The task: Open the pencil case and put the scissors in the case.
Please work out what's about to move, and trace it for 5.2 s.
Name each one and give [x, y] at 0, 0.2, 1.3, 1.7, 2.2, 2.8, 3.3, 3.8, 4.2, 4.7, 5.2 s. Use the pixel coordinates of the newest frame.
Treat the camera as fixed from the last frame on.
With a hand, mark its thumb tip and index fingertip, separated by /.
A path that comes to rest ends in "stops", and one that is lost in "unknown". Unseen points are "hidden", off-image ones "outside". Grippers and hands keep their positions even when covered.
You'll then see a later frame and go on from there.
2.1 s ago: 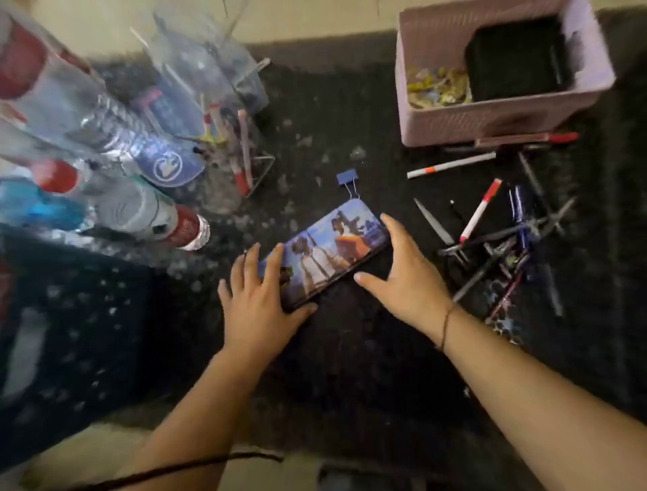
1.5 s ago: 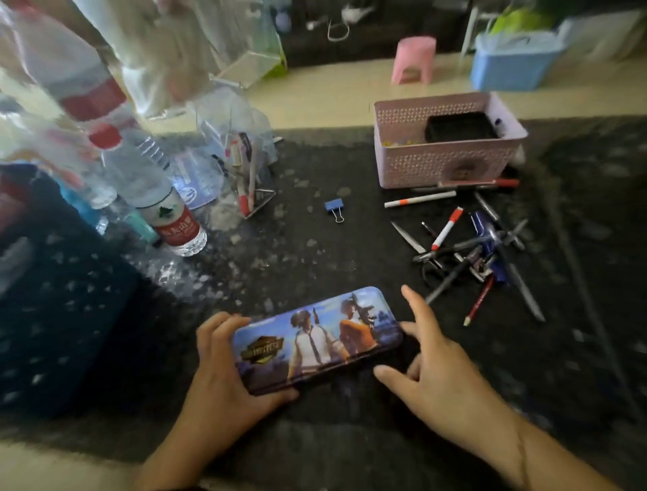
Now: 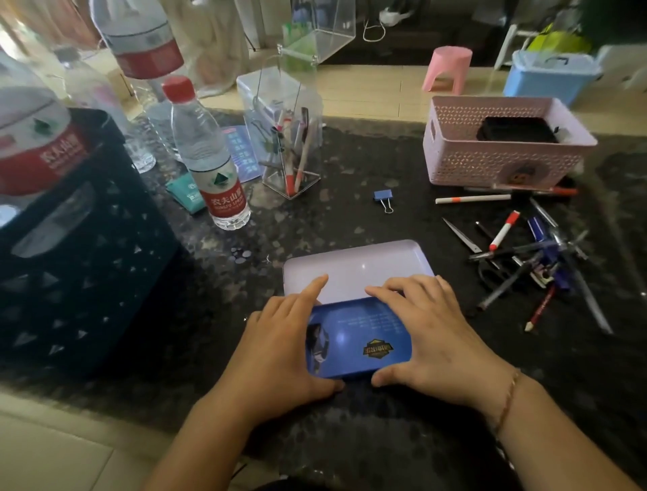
hinged tin pencil case: [359, 304] [359, 303] [362, 297] [359, 303] [364, 348] [380, 299] [383, 297] [380, 295] [375, 292] [357, 282] [357, 282]
blue inner tray: [359, 337] [359, 336] [374, 332] [374, 342] [376, 312] outside outside stops
black-handled scissors: [479, 253] [479, 253] [479, 253] [479, 253] [479, 253] [479, 253] [479, 253] [479, 253] [481, 288] [498, 266] [413, 271]
left hand: [348, 385]/[327, 269] [347, 383]/[326, 266] [358, 379]/[330, 299] [355, 391]/[333, 305] [355, 397]/[320, 288] [369, 370]/[343, 258] [368, 385]/[362, 264] [362, 387]/[361, 273] [366, 368]/[355, 277] [408, 314]/[399, 269] [407, 306]/[406, 303]
right hand: [364, 377]/[363, 280] [363, 379]/[362, 282] [337, 349]/[362, 298] [363, 305]/[367, 311] [396, 267]/[396, 273] outside [573, 287]/[576, 286] [490, 286]/[517, 268] [479, 301]/[506, 293] [520, 241]/[478, 279] [431, 260]/[406, 252]

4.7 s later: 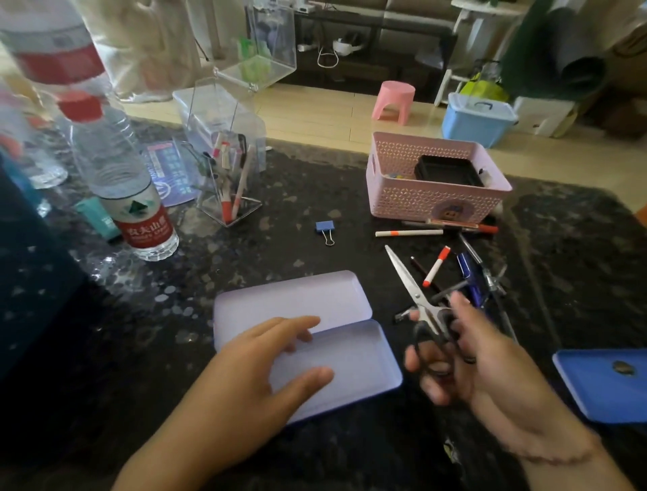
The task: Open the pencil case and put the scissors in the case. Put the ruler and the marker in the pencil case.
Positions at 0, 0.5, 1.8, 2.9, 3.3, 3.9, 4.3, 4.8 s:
hinged tin pencil case: [306, 339] [306, 339] [306, 339] [290, 357] [285, 356] stops
black-handled scissors: [427, 312] [340, 321] [294, 350] [260, 393] stops
thick dark blue pen with wire clip: [470, 278] [470, 278] [470, 278] [470, 278] [473, 279] [476, 281] [390, 275] [283, 355]
left hand: [331, 378]/[329, 319] [332, 365]/[333, 359] [252, 384]/[251, 321] [233, 463]/[268, 373] [256, 453]/[269, 350] [259, 451]/[262, 330] [248, 385]/[243, 310] [237, 372]/[244, 330]
right hand: [443, 292]/[407, 327] [359, 314]/[336, 302] [326, 353]/[305, 344] [384, 310]/[379, 304] [457, 246]/[447, 236] [450, 264]/[464, 256] [401, 275]/[423, 262] [319, 361]/[337, 343]

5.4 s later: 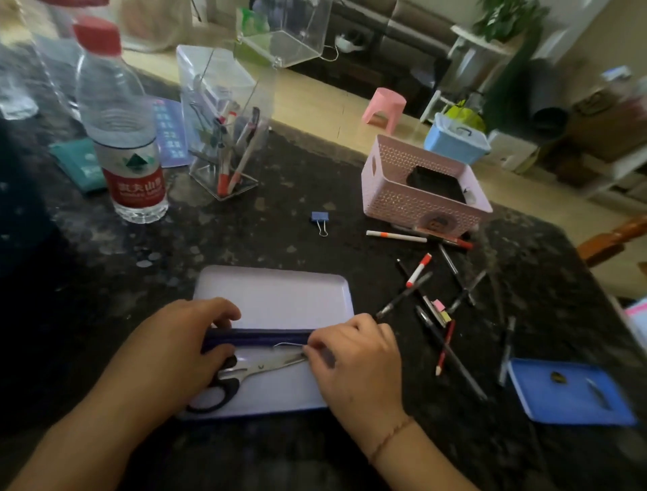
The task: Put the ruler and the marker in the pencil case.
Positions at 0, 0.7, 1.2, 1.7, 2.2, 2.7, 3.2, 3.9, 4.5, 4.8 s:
small white marker with red cap: [419, 270] [418, 272] [409, 249] [279, 351] [272, 355] [270, 354] [283, 353] stops
large red marker: [445, 238] [445, 238] [445, 238] [445, 238] [445, 238] [445, 238] [445, 238] [435, 231] [452, 244] [475, 312]
left hand: [235, 353]/[247, 316] [243, 352]/[252, 314] [248, 372]/[259, 309] [226, 387]/[258, 306] [224, 387]/[258, 305] [235, 398]/[266, 331] [247, 405]/[265, 346] [272, 400]/[285, 318] [240, 387]/[265, 328] [268, 397]/[281, 325]
right hand: [306, 347]/[311, 344] [449, 264]/[426, 255] [430, 255]/[428, 248] [316, 356]/[308, 344] [311, 371]/[307, 349] [316, 358]/[317, 347] [470, 341]/[466, 334] [458, 231]/[453, 226] [483, 256]/[473, 248] [483, 346]/[483, 324]

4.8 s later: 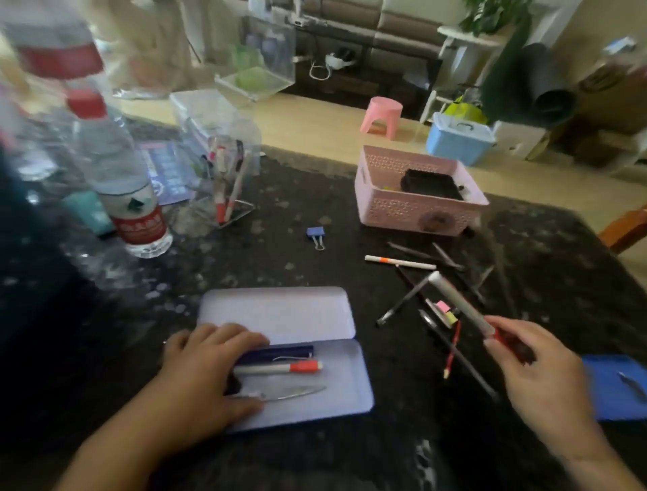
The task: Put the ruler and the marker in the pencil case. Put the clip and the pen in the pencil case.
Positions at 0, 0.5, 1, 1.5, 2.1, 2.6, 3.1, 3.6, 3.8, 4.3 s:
small white marker with red cap: [277, 368] [277, 368] [277, 368] [277, 368] [290, 373] [274, 376] [277, 370] [279, 371] [285, 371] [285, 371]
large red marker: [470, 311] [306, 399] [277, 420] [295, 417] stops
blue binder clip: [315, 235] [315, 235] [315, 235] [312, 231] [345, 363] [344, 356] [336, 360] [351, 364] stops
dark brown pen with silver cap: [425, 298] [425, 298] [425, 298] [425, 298] [425, 298] [425, 298] [425, 298] [419, 296] [412, 294] [433, 367]
left hand: [263, 414]/[274, 342] [255, 386]/[262, 330] [249, 406]/[267, 346] [256, 382]/[261, 325] [262, 380]/[278, 368] [250, 385]/[245, 374] [258, 377]/[245, 373] [254, 398]/[257, 368] [262, 437]/[270, 366] [268, 432]/[276, 342]
right hand: [482, 344]/[479, 322] [355, 410]/[332, 385] [319, 399]/[320, 368] [304, 240]/[306, 229] [337, 343]/[340, 343] [326, 349]/[335, 341] [332, 350]/[333, 344] [419, 289]/[426, 295] [413, 301]/[421, 303] [433, 381]/[432, 371]

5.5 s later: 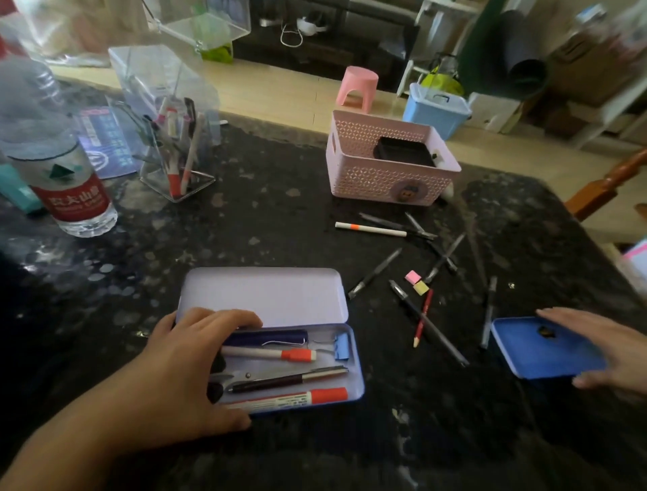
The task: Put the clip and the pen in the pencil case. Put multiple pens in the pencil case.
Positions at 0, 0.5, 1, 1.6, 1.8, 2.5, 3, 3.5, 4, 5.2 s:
hinged tin pencil case: [269, 336] [269, 336] [243, 318] [248, 316] [248, 316] [248, 321] [255, 335] stops
blue inner tray: [551, 347] [507, 313] [237, 362] [244, 360] [245, 360] [250, 375] stops
black gel pen: [429, 322] [429, 322] [429, 322] [429, 322] [429, 322] [429, 322] [426, 320] [338, 333] [253, 352] [258, 338]
left hand: [260, 430]/[271, 326] [241, 425]/[248, 301] [203, 441]/[219, 310] [232, 427]/[237, 314] [248, 407]/[224, 323] [219, 421]/[226, 313] [233, 417]/[237, 317] [264, 381]/[268, 301] [233, 370]/[236, 353] [213, 347]/[213, 328]
right hand: [571, 395]/[538, 308] [510, 362]/[533, 261] [250, 404]/[259, 302] [234, 388]/[247, 305] [236, 387]/[252, 303] [295, 385]/[317, 296] [424, 330]/[435, 321] [273, 340]/[282, 342] [298, 353]/[301, 341] [499, 328]/[492, 313]

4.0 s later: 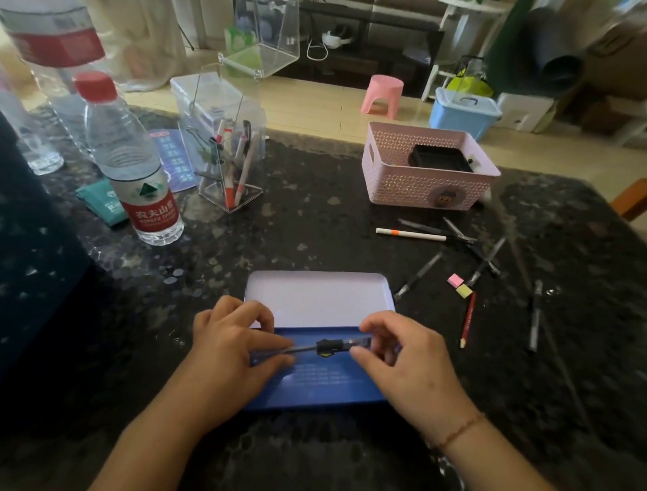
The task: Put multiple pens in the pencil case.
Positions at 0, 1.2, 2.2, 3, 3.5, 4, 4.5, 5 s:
black gel pen: [313, 348] [314, 336] [292, 334] [305, 334] [312, 334] stops
black gel pen: [536, 316] [535, 322] [341, 323] [303, 343] stops
black gel pen: [486, 261] [486, 261] [486, 261] [486, 261] [485, 272] [326, 350] [309, 352] [288, 357]
left hand: [301, 362]/[299, 348] [278, 343]/[277, 326] [305, 347]/[310, 323] [285, 340]/[283, 330] [277, 332]/[281, 312] [260, 323]/[271, 305] [271, 336]/[279, 313] [283, 350]/[282, 315]
right hand: [355, 350]/[358, 339] [547, 331]/[539, 316] [336, 321]/[323, 298] [319, 320]/[323, 311] [493, 269]/[484, 259] [355, 364]/[357, 351] [325, 362]/[336, 354] [413, 284]/[402, 267]

